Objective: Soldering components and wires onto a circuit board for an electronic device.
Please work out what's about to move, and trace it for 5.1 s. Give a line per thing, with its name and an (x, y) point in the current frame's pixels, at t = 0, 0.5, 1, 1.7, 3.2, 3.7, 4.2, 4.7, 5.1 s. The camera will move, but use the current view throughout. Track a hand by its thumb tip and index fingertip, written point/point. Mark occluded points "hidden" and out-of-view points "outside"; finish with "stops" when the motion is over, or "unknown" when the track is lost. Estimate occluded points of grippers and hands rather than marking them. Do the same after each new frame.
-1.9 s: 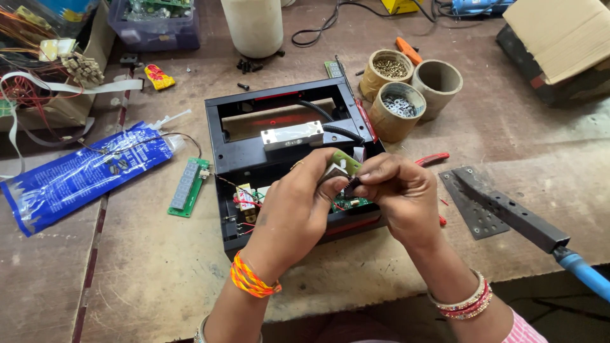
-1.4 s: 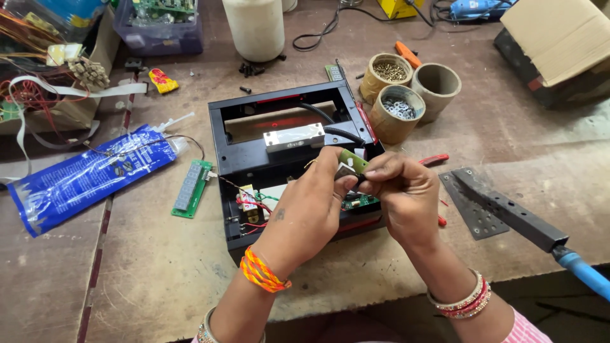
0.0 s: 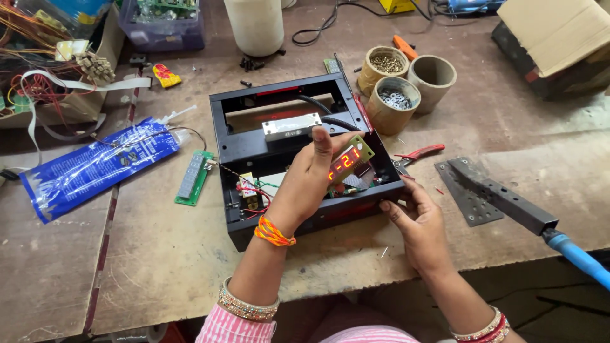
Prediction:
green LED display board with red digits: (347, 160) (365, 158) (357, 103) (344, 179) (343, 163) (343, 146) stops
left hand: (322, 131)/(361, 139) (356, 142)/(364, 135) (371, 171)/(377, 160) (310, 196)/(315, 188) (312, 219)/(319, 218) (338, 209)/(329, 205) (349, 225)/(342, 205) (336, 221)/(325, 198) (323, 221)/(313, 205)
right hand: (384, 205)/(392, 175) (372, 174)/(382, 130) (382, 121)/(388, 91) (371, 181)/(360, 170) (367, 162)/(359, 150) (378, 97)/(377, 86) (381, 64)/(383, 57) (380, 73)/(381, 66) (376, 59)/(375, 53)

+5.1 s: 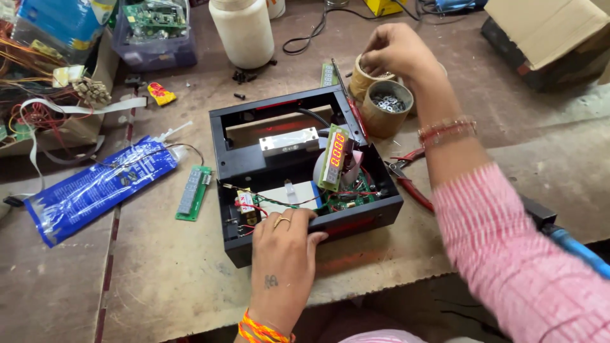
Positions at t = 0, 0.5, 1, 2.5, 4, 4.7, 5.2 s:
green LED display board with red digits: (334, 158) (334, 158) (334, 158) (339, 170) (304, 154) stops
left hand: (323, 234)/(312, 218) (317, 243)/(307, 230) (317, 248)/(299, 230) (344, 176)/(321, 176) (320, 242)/(304, 231) stops
right hand: (364, 66)/(363, 60) (328, 220)/(315, 216) (319, 230)/(311, 230) (333, 230)/(310, 232) (326, 230)/(318, 230) stops

